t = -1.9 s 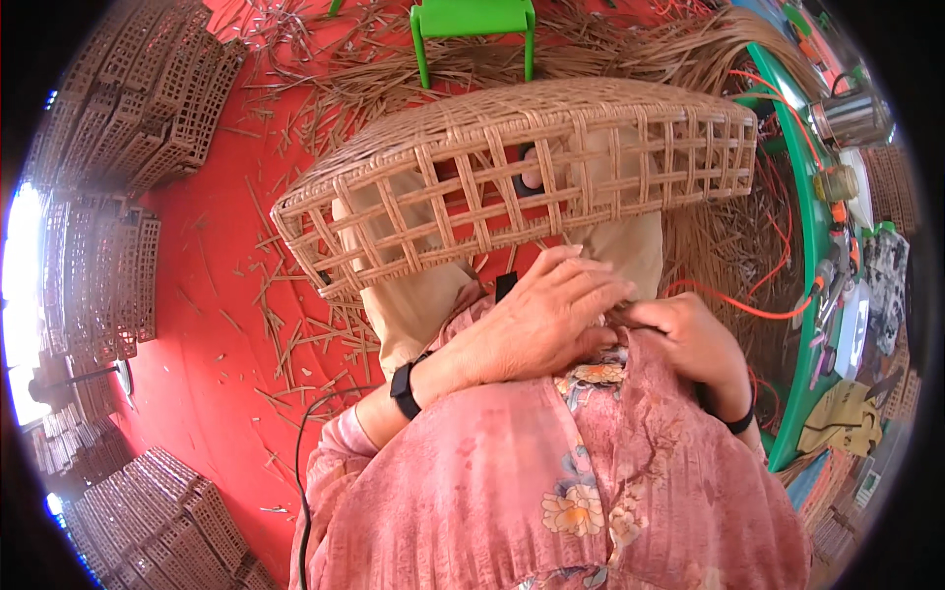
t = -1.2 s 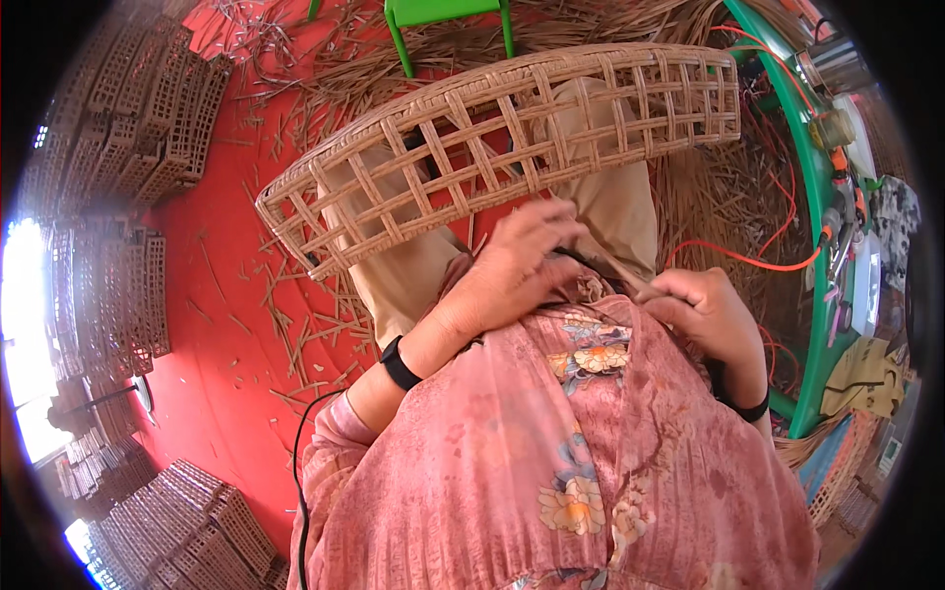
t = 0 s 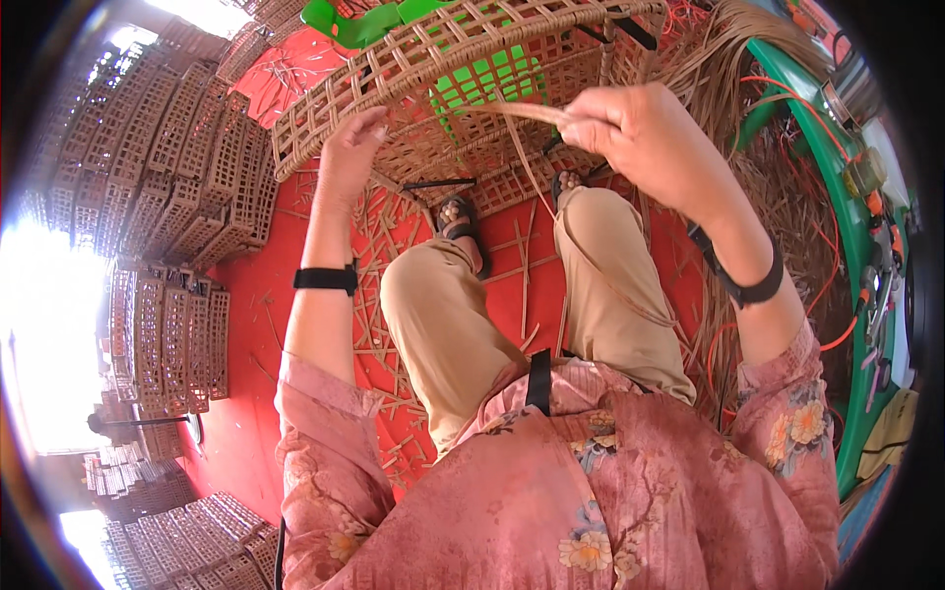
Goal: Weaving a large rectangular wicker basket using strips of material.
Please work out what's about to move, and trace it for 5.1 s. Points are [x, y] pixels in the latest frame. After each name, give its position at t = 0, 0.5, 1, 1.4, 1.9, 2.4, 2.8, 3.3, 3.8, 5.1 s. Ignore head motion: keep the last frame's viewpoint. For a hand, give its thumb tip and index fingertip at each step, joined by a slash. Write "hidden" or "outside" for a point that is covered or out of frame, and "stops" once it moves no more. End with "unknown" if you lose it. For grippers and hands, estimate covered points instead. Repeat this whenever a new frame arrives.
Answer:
long tan weaving strip: [517, 111] [530, 174] [536, 260] [557, 289] [597, 273] [641, 217] [512, 200] [442, 173] [595, 254] [581, 172]
left hand: [381, 133]/[384, 111] [467, 154]/[488, 163] [545, 240]/[554, 221] [531, 270]/[530, 224] [496, 293]/[449, 261] [533, 352]/[529, 352] [426, 211]/[512, 204] [412, 205]/[446, 197] [527, 330]/[523, 334] [373, 220]/[359, 205]
right hand: [569, 130]/[580, 128] [615, 225]/[611, 217] [595, 357]/[594, 330] [656, 260]/[631, 233] [669, 146]/[631, 100] outside [490, 257]/[467, 260] [507, 344]/[494, 303] outside outside

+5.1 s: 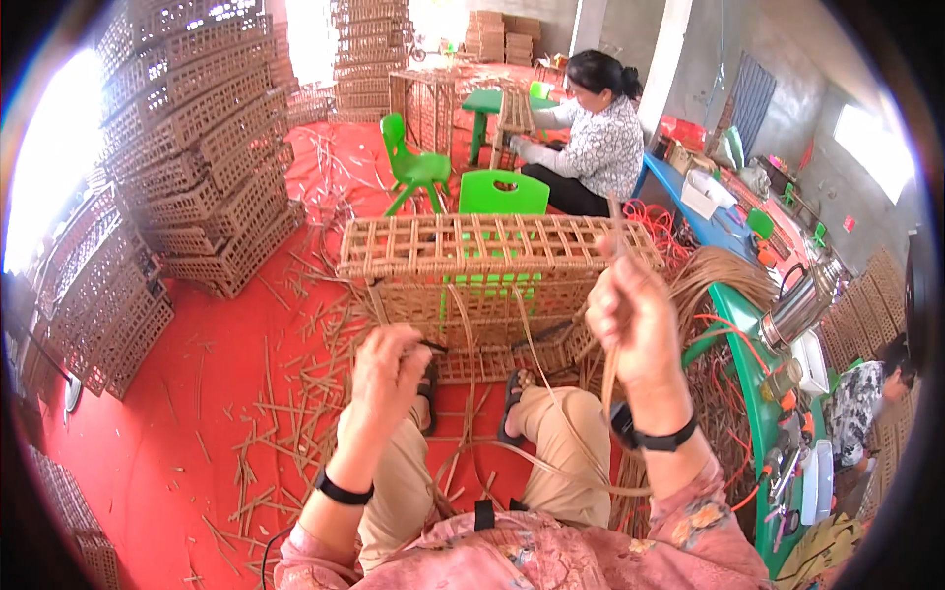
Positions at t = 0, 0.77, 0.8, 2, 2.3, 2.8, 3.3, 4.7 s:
large rectangular wicker basket: [495, 280] [511, 314] [508, 323] [497, 428] [510, 430] [507, 432] [504, 430] [512, 421]
long tan weaving strip: [608, 376] [506, 426] [504, 434] [468, 419] [472, 415] [486, 414] [489, 413] [494, 418]
left hand: [421, 352]/[413, 334] [374, 311]/[342, 283] [371, 325]/[339, 295] [452, 412]/[457, 400] [466, 407]/[468, 397] [469, 413]/[479, 402] [470, 407]/[480, 395] [491, 412]/[492, 407]
right hand: [635, 253]/[604, 244] [506, 389]/[498, 381] [505, 389]/[497, 381] [510, 419]/[483, 417] [513, 421]/[483, 419] [521, 415]/[487, 412] [533, 415]/[496, 408] [525, 414]/[491, 408]

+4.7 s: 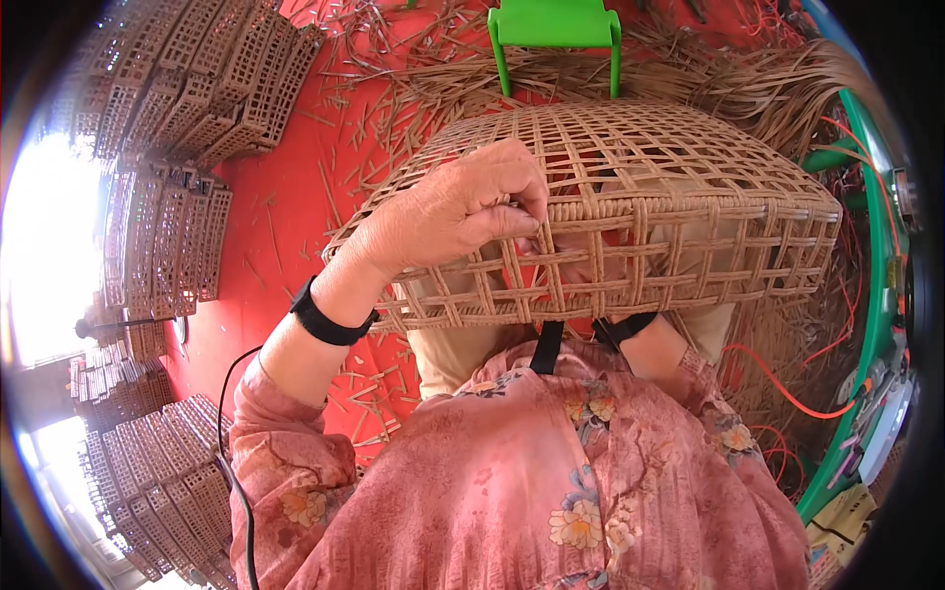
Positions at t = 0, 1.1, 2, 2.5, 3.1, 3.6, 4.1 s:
large rectangular wicker basket: [591, 209] [598, 222] [605, 223] [603, 223] [577, 220] [556, 58] [548, 43]
long tan weaving strip: [543, 224] [546, 231] [546, 227] [545, 227] [543, 213] [529, 188] [528, 140]
left hand: [528, 223]/[529, 214] [526, 218]/[541, 203] [523, 220]/[539, 195] [534, 221]/[532, 197] [527, 189]/[504, 172] outside outside

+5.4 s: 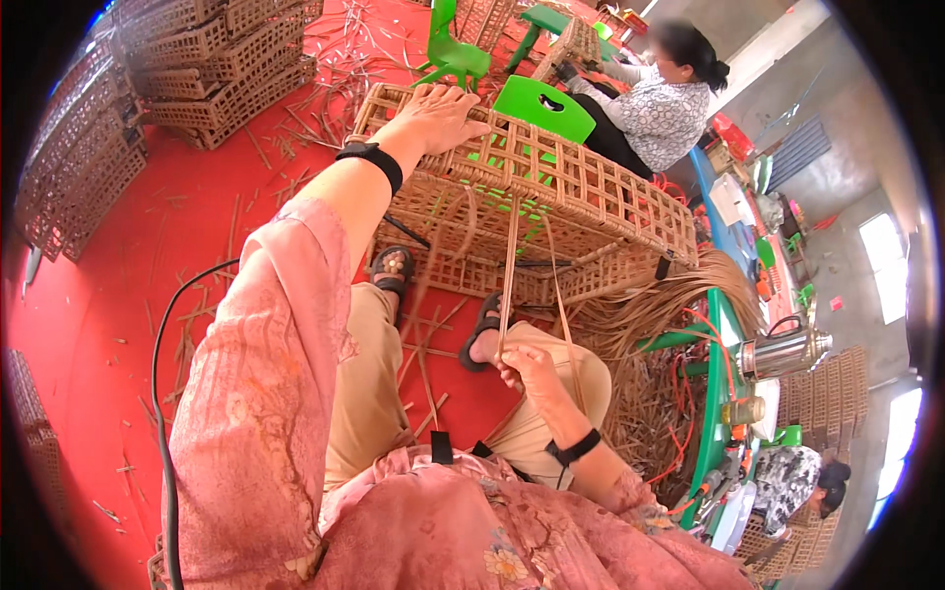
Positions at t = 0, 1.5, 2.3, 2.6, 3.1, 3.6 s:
large rectangular wicker basket: [524, 192] [510, 184] [499, 193] [513, 190] [543, 186] [539, 186]
long tan weaving strip: [508, 280] [472, 258] [453, 228] [445, 257] [472, 269] [455, 246]
left hand: [486, 129]/[474, 94] [501, 115]/[488, 84] [493, 112]/[472, 80] [481, 112]/[469, 80] stops
right hand: [507, 345]/[498, 352] [522, 253]/[520, 252] [468, 243]/[461, 255] [426, 421]/[426, 424] [493, 165]/[500, 159] [484, 178]/[491, 147]

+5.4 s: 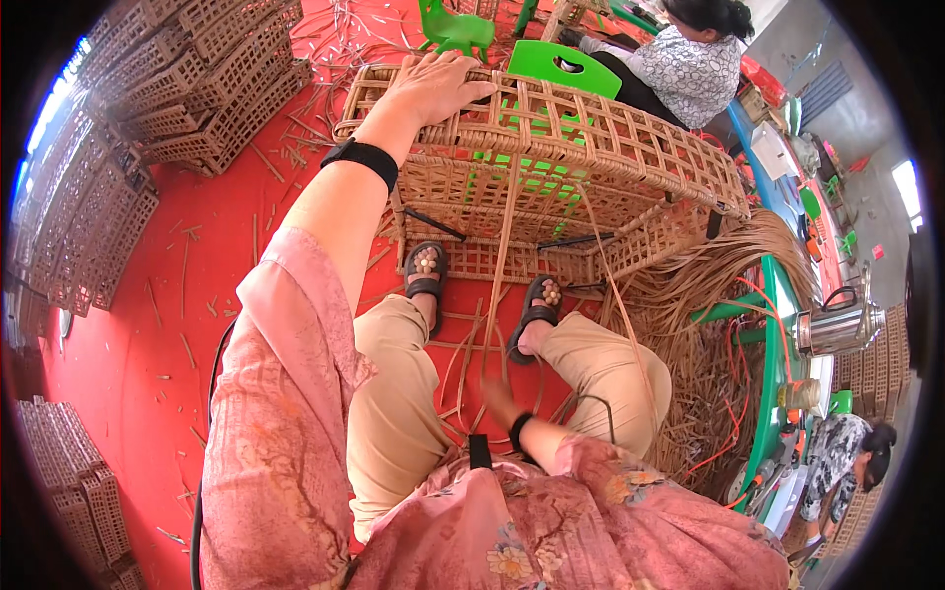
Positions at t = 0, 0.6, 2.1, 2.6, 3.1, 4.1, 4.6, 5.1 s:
large rectangular wicker basket: [543, 165] [481, 175] [477, 167] [477, 198] [473, 200] [496, 366] stops
long tan weaving strip: [499, 265] [417, 266] [417, 257] [449, 350] [502, 406] stops
long tan weaving strip: [617, 295] [617, 295] [617, 295] [617, 295] [592, 273] [693, 399] [737, 380] [719, 433]
left hand: [491, 88]/[469, 54] [411, 117]/[390, 85] [412, 109]/[390, 74] [400, 151]/[390, 111] [392, 146]/[382, 107] [604, 391]/[605, 340] [434, 317]/[454, 324] [421, 312]/[435, 322]
right hand: [475, 379]/[475, 382] [435, 170]/[433, 164] [453, 260]/[443, 269] [433, 316]/[421, 315] [642, 297]/[626, 287] [681, 382]/[682, 344] [807, 372]/[809, 367] [838, 381]/[842, 362]

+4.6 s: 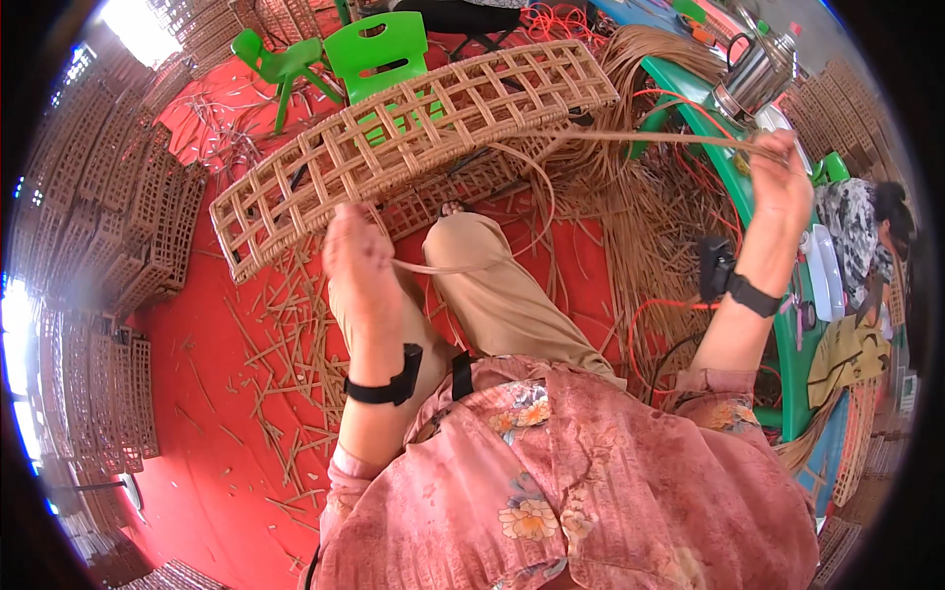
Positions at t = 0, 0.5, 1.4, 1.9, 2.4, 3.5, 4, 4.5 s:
large rectangular wicker basket: [416, 147] [416, 147] [416, 147] [416, 147] [416, 147] [416, 147] [530, 218] [490, 142]
long tan weaving strip: [657, 137] [655, 195] [547, 270] [492, 278] [454, 289] [633, 278] [577, 274] [546, 210]
left hand: [343, 209]/[366, 210] [333, 210]/[353, 216] [559, 236]/[524, 190] [366, 151]/[367, 135] [354, 154]/[383, 148] [573, 266]/[576, 233] [552, 198]/[550, 168] [482, 106]/[491, 89]
right hand: [792, 143]/[789, 134] [826, 133]/[819, 112] [556, 301]/[548, 288] [649, 372]/[649, 364] [659, 403]/[665, 384] [668, 259]/[653, 264] [567, 246]/[552, 245] [514, 169]/[496, 173]

